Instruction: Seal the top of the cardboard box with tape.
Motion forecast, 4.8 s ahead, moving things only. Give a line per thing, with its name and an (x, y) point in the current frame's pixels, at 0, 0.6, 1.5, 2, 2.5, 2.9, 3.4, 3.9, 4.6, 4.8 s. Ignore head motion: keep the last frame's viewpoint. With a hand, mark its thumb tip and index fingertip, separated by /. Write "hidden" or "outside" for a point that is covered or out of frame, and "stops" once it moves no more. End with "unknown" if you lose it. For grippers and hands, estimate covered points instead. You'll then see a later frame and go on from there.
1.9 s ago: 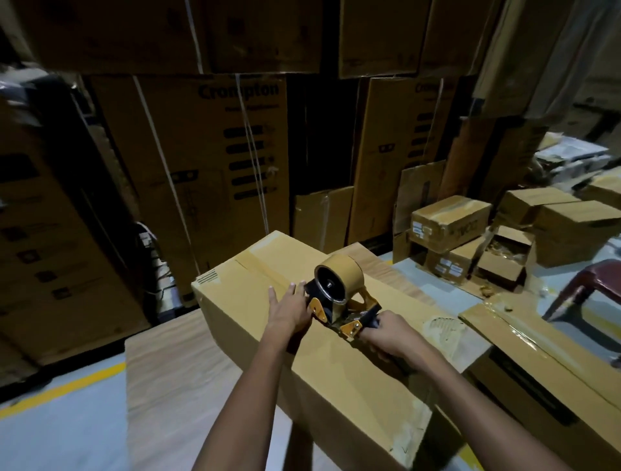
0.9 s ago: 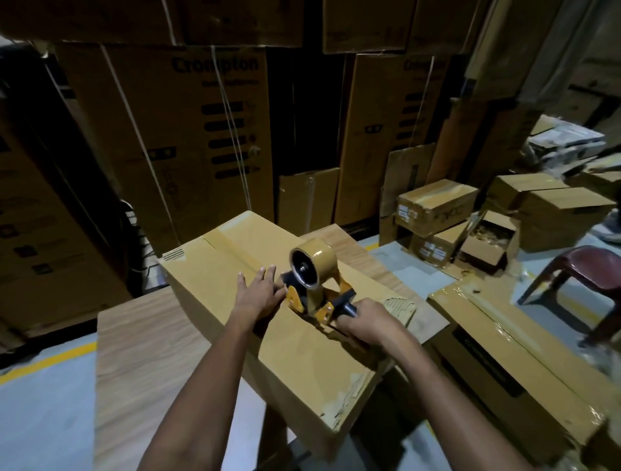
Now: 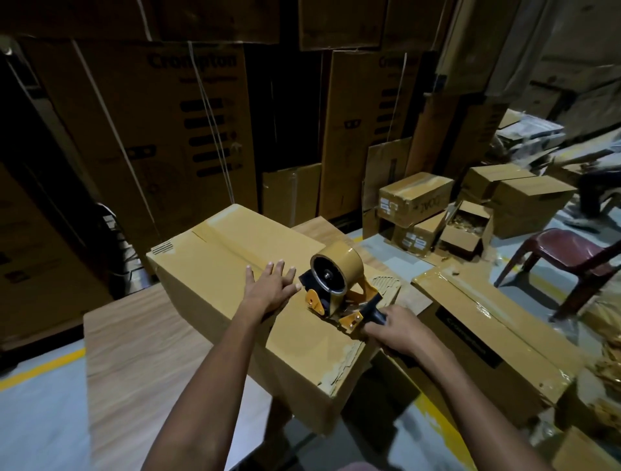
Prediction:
long brown cardboard box: (267, 296) (270, 295) (275, 291) (277, 292) (273, 292) (286, 290) (283, 288) (275, 280) (270, 278) (270, 279)
orange and black tape dispenser: (339, 287) (337, 288) (362, 302) (394, 330) (412, 331) (418, 349) (424, 353) (415, 354) (404, 354) (403, 354)
left hand: (296, 283)/(290, 266) (307, 298)/(305, 281) (334, 305)/(332, 287) (347, 324)/(339, 310) (363, 315)/(358, 307) (373, 329)/(366, 313) (375, 328)/(376, 289) (363, 311)/(368, 294) (354, 320)/(372, 284) (355, 319)/(372, 283)
right hand: (364, 328)/(371, 332) (367, 327)/(375, 334) (397, 345)/(402, 343) (400, 379)/(410, 366) (427, 378)/(448, 387) (423, 397)/(439, 394) (424, 401)/(435, 387) (428, 401)/(457, 405) (407, 392)/(436, 401) (405, 394)/(435, 403)

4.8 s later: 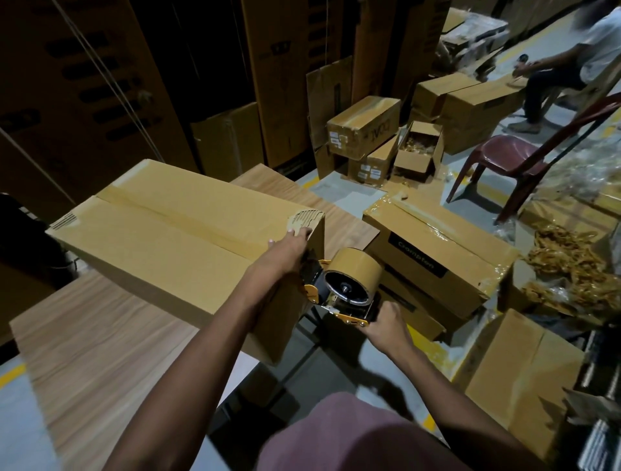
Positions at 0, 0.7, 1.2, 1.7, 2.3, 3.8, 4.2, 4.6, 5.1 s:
long brown cardboard box: (192, 245) (189, 245) (189, 245) (224, 237) (239, 230) (217, 242) (195, 249) (184, 247) (187, 248)
orange and black tape dispenser: (345, 289) (364, 297) (362, 273) (350, 236) (333, 222) stops
left hand: (293, 267)/(306, 227) (303, 272)/(307, 228) (306, 260)/(310, 232) (309, 220)/(298, 205) (304, 257)/(260, 236) (227, 244)/(224, 249) (182, 238)/(187, 233) (164, 236)/(174, 240) (167, 240)/(166, 235)
right hand: (349, 325)/(373, 328) (358, 341)/(362, 345) (344, 302)/(346, 310) (338, 261)/(338, 261) (314, 236)/(327, 242) (248, 262)/(234, 246) (236, 268)/(237, 247) (196, 248)/(195, 232) (175, 237)/(183, 223)

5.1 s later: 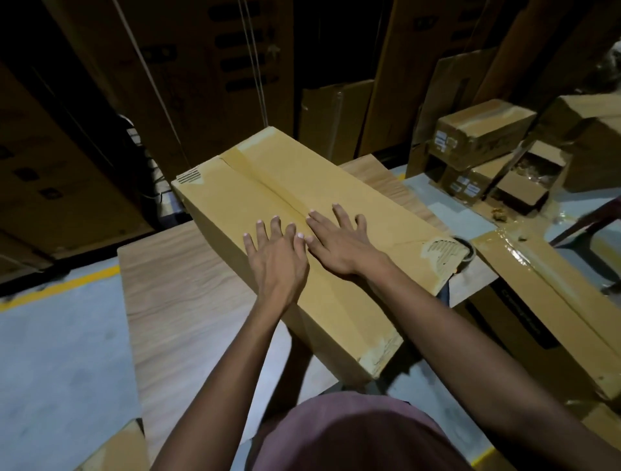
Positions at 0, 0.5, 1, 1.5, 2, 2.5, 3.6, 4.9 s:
long brown cardboard box: (310, 248) (315, 245) (311, 248) (318, 245) (320, 242) (317, 241) (317, 240) (298, 243)
left hand: (296, 235)/(290, 226) (225, 182)/(213, 171) (222, 183)/(210, 172) (220, 182)/(207, 171) (213, 179)/(191, 171) (215, 179)/(192, 172) (212, 183)/(191, 171) (295, 218)/(300, 202)
right hand: (306, 235)/(309, 217) (303, 236)/(304, 214) (262, 204)/(264, 188) (229, 179)/(233, 164) (213, 166)/(220, 150) (200, 152)/(217, 149) (227, 183)/(236, 165) (339, 300)/(355, 266)

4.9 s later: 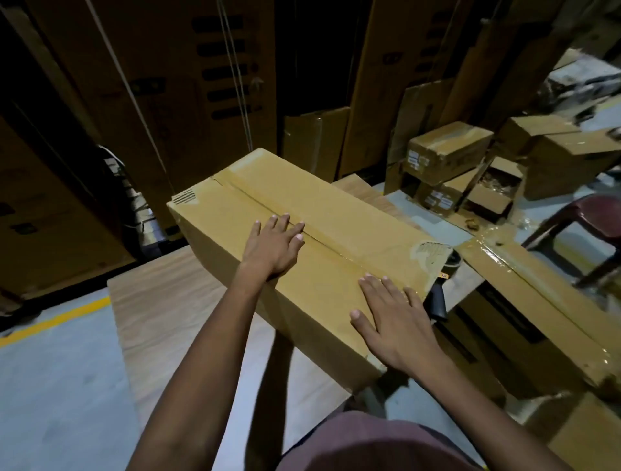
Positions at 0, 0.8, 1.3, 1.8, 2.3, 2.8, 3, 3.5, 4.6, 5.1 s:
long brown cardboard box: (306, 257) (259, 252) (257, 322) (241, 328) (236, 322) (237, 325) (236, 321) (242, 324) (245, 319) (245, 319)
orange and black tape dispenser: (444, 277) (444, 277) (444, 277) (444, 277) (444, 277) (444, 277) (444, 277) (444, 277) (473, 249) (503, 212)
left hand: (299, 234)/(301, 219) (269, 248)/(259, 232) (320, 300)/(269, 296) (382, 260)/(357, 245) (371, 247)/(354, 245) (363, 250)/(353, 241) (363, 253)/(352, 242) (393, 256)/(383, 248) (461, 230)/(454, 223) (456, 182)/(451, 213)
right hand: (355, 307)/(363, 275) (364, 329)/(379, 267) (425, 293)/(388, 255) (392, 262)/(394, 233) (380, 236)/(383, 212) (368, 236)/(369, 218) (366, 245)/(365, 230) (419, 256)/(413, 239) (479, 256)/(461, 252) (522, 254)/(503, 253)

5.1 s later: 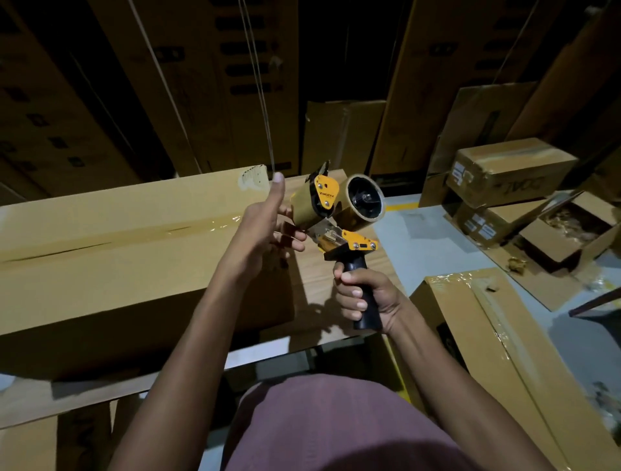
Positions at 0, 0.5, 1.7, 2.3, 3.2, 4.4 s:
long brown cardboard box: (146, 272) (146, 272) (146, 272) (146, 272) (159, 278) (169, 262)
orange and black tape dispenser: (344, 228) (299, 216) (244, 227) (286, 192) (289, 159) (284, 159)
left hand: (280, 177)/(297, 215) (240, 198)/(243, 174) (186, 198)/(189, 200) (234, 166)/(241, 181) (257, 158)/(260, 161) (261, 166)/(264, 158)
right hand: (338, 282)/(333, 277) (283, 274)/(285, 269) (211, 282)/(214, 276) (268, 244)/(270, 245) (280, 197)/(282, 206) (277, 197)/(279, 204)

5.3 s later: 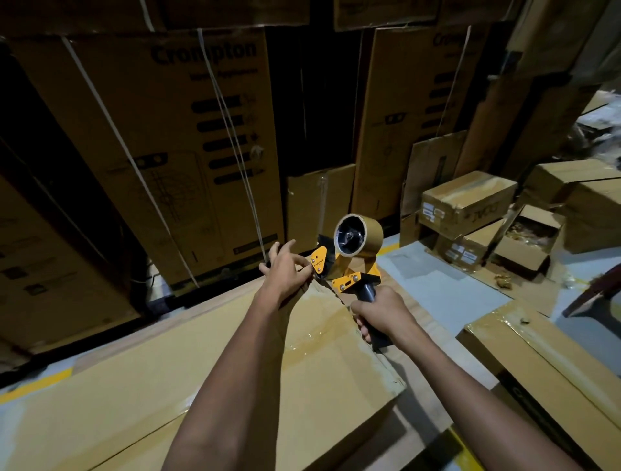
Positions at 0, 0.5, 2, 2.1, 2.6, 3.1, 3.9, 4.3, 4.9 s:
long brown cardboard box: (204, 388) (206, 393) (203, 395) (203, 394) (202, 398) (197, 400) (197, 424) (198, 422) (192, 427)
orange and black tape dispenser: (350, 264) (357, 273) (387, 300) (386, 302) (403, 325) (401, 331) (422, 356) (443, 380) (453, 383)
left hand: (312, 266)/(312, 275) (319, 267)/(313, 272) (335, 293)/(339, 290) (336, 293)/(338, 293) (332, 295)/(343, 296) (354, 314)/(357, 301) (365, 344)/(362, 333) (373, 343)/(359, 339) (391, 366)/(361, 342)
right hand: (358, 307)/(359, 314) (370, 320)/(371, 327) (395, 356)/(399, 358) (395, 356)/(399, 358) (407, 386)/(413, 387) (404, 391)/(414, 392) (422, 416)/(432, 412) (450, 454)/(461, 456) (456, 455)/(466, 458)

